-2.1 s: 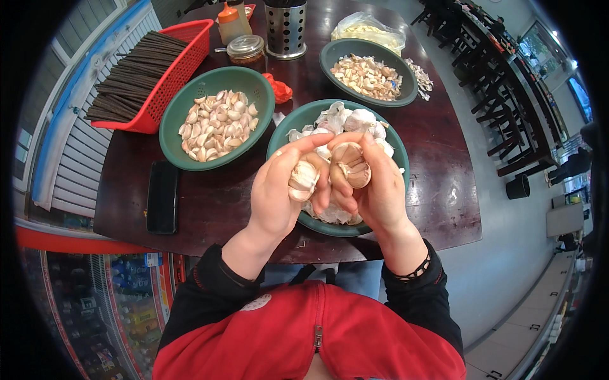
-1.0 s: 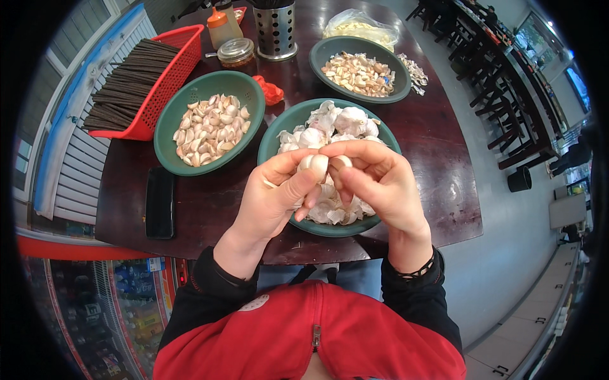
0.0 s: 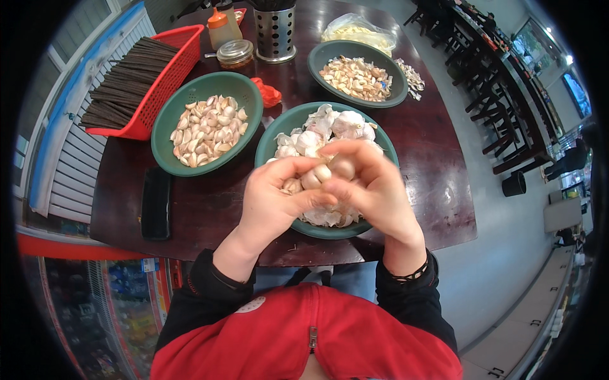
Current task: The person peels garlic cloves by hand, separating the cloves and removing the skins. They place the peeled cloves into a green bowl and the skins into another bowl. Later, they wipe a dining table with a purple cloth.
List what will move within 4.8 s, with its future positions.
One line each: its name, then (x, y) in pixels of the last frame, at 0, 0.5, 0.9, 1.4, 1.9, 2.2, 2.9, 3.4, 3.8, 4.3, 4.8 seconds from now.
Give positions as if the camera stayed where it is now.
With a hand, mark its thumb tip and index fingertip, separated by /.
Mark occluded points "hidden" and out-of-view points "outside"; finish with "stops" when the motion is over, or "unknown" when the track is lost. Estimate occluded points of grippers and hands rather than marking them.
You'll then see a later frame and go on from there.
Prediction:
split garlic bulb: (320, 174) (321, 165) (304, 182) (289, 191) (303, 182) (310, 173) (287, 182) (292, 161) (291, 158) (289, 157) (285, 150)
left hand: (330, 196)/(321, 166) (320, 173)/(328, 158) (292, 151)/(306, 139) (286, 150)/(306, 142) (291, 146)/(317, 153) (288, 158)/(314, 161) (280, 140)/(304, 124) (306, 173)/(284, 103) (303, 162)/(304, 130) (288, 156)/(283, 124) (286, 158)/(285, 131)
right hand: (329, 176)/(324, 158) (344, 153)/(343, 152) (309, 178)/(305, 168) (320, 148)/(314, 154) (310, 193)/(307, 160) (313, 189)/(318, 166) (288, 116)/(292, 128) (288, 139)/(283, 123) (305, 165)/(299, 151) (305, 162)/(301, 151) (303, 166)/(304, 153)

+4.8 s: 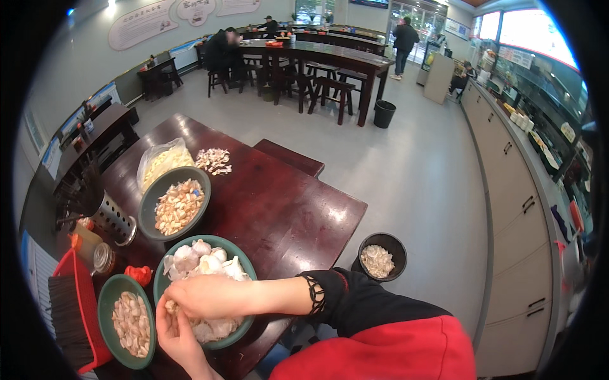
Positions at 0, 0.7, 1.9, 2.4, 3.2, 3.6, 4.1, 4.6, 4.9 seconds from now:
left hand: (179, 311)/(163, 294) (187, 311)/(166, 293) (171, 323)/(157, 301) (190, 323)/(165, 303) (175, 321)/(166, 295) (179, 323)/(167, 300) (160, 317)/(156, 297) (166, 320)/(160, 301) (178, 322)/(160, 307)
right hand: (185, 309)/(180, 300) (182, 300)/(174, 293) (173, 300)/(163, 295) (182, 311)/(171, 304) (193, 311)/(183, 303) (189, 312)/(182, 305) (192, 300)/(181, 293) (191, 314)/(177, 310) (186, 315)/(173, 299)

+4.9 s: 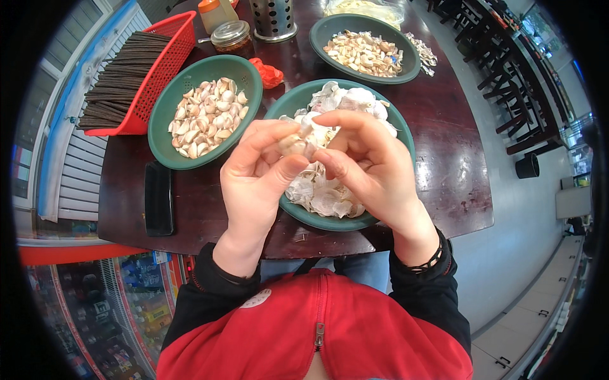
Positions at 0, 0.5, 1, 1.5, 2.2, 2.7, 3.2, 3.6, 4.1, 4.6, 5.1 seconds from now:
split garlic bulb: (298, 145) (306, 147) (308, 141) (300, 152) (308, 163) (314, 153) (320, 146) (324, 139) (304, 148) (319, 145) (319, 172)
left hand: (304, 164)/(295, 127) (315, 161)/(307, 134) (308, 158)/(295, 135) (296, 148)/(295, 137) (311, 175)/(308, 158) (319, 167)/(310, 158) (319, 160)/(313, 152) (321, 152)/(314, 153) (291, 138)/(311, 105) (303, 146)/(320, 119) (324, 187)/(323, 148)
right hand: (316, 162)/(318, 132) (320, 152)/(318, 133) (322, 146)/(322, 126) (332, 146)/(317, 141) (327, 167)/(318, 145) (324, 151)/(322, 146) (324, 154)/(312, 138) (338, 138)/(332, 126) (398, 68)/(378, 61) (327, 159)/(323, 128) (339, 185)/(321, 157)

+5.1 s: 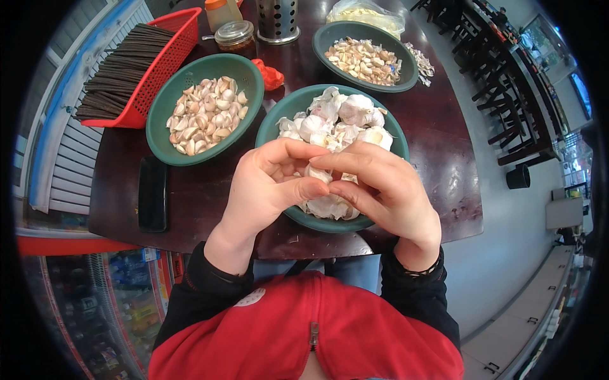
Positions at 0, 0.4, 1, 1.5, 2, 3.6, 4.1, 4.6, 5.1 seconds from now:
left hand: (324, 188)/(323, 151) (313, 189)/(333, 162) (330, 194)/(330, 162) (326, 193)/(336, 161) (318, 171)/(334, 138) (292, 288)/(317, 250) (448, 306)/(468, 293) (484, 338)/(482, 329) (511, 317)/(509, 313)
right hand: (337, 187)/(322, 159) (336, 181)/(335, 164) (339, 191)/(327, 167) (366, 183)/(343, 162) (339, 154)/(340, 153) (469, 309)/(467, 301) (452, 275)/(440, 264) outside/(490, 379) outside

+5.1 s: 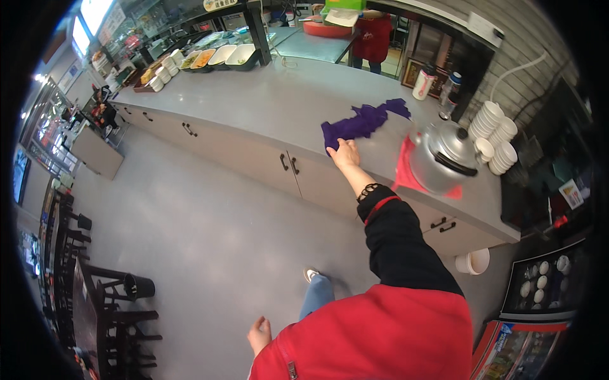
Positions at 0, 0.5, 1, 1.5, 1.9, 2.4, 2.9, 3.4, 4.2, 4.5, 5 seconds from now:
purple cloth: (360, 123) (349, 87) (146, 84) (95, 163) (88, 185) (75, 217) (61, 225) (53, 262) (51, 296) (61, 318) (64, 332)
left hand: (265, 317)/(262, 315) (201, 208)/(202, 206) (164, 138)/(152, 127) (99, 168)/(107, 164) (93, 187)/(94, 188) (79, 225)/(80, 225) (63, 231)/(67, 232) (55, 272)/(55, 270) (59, 305)/(61, 303) (64, 322)/(64, 320) (66, 335)/(66, 333)
right hand: (329, 150)/(341, 142) (342, 52)/(345, 51) (148, 59)/(143, 65) (99, 149)/(102, 156) (92, 189)/(98, 195) (78, 215)/(80, 219) (65, 227)/(67, 228) (58, 259)/(59, 261) (55, 299)/(55, 299) (62, 314)/(63, 316) (66, 316)/(68, 315)

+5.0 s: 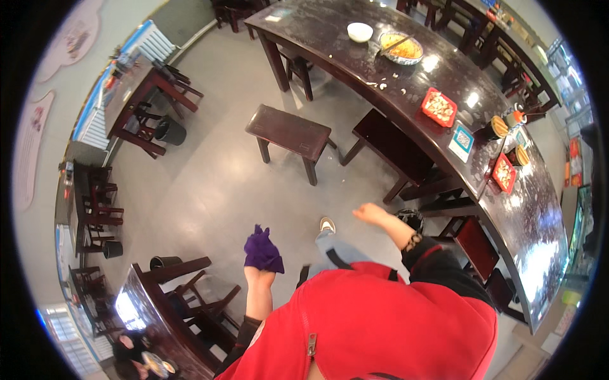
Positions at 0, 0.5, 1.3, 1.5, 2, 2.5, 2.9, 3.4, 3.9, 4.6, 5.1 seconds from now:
purple cloth: (263, 252) (245, 159) (232, 141) (236, 135) (284, 89) (317, 54) (405, 68) (460, 121) (448, 117) (448, 113) (446, 110)
small red tray of garlic: (439, 106) (439, 106) (439, 106) (439, 106) (439, 106) (445, 120) (478, 144) stops
small white bowl: (360, 32) (360, 32) (360, 32) (360, 32) (360, 32) (360, 32) (360, 32) (360, 32) (355, 46) (389, 45) (390, 53)
pair of dark chopsticks: (396, 45) (396, 45) (396, 45) (396, 45) (396, 45) (396, 45) (396, 45) (396, 45) (396, 45) (396, 45) (405, 55)
left hand: (249, 237)/(258, 226) (243, 148)/(253, 150) (230, 134)/(236, 131) (237, 128)/(246, 125) (286, 82)/(293, 89) (322, 40)/(324, 53) (405, 63)/(406, 72) (364, 37)/(363, 42) (342, 43)/(342, 49) (378, 38)/(375, 41) (380, 45)/(376, 46)
right hand: (351, 211)/(357, 212) (296, 121)/(306, 128) (317, 113)/(325, 126) (335, 102)/(342, 112) (340, 100)/(331, 106) (433, 136)/(428, 139) (457, 142)/(445, 142) (471, 121)/(471, 123) (444, 116)/(458, 115) (443, 112)/(457, 111) (443, 109)/(455, 107)

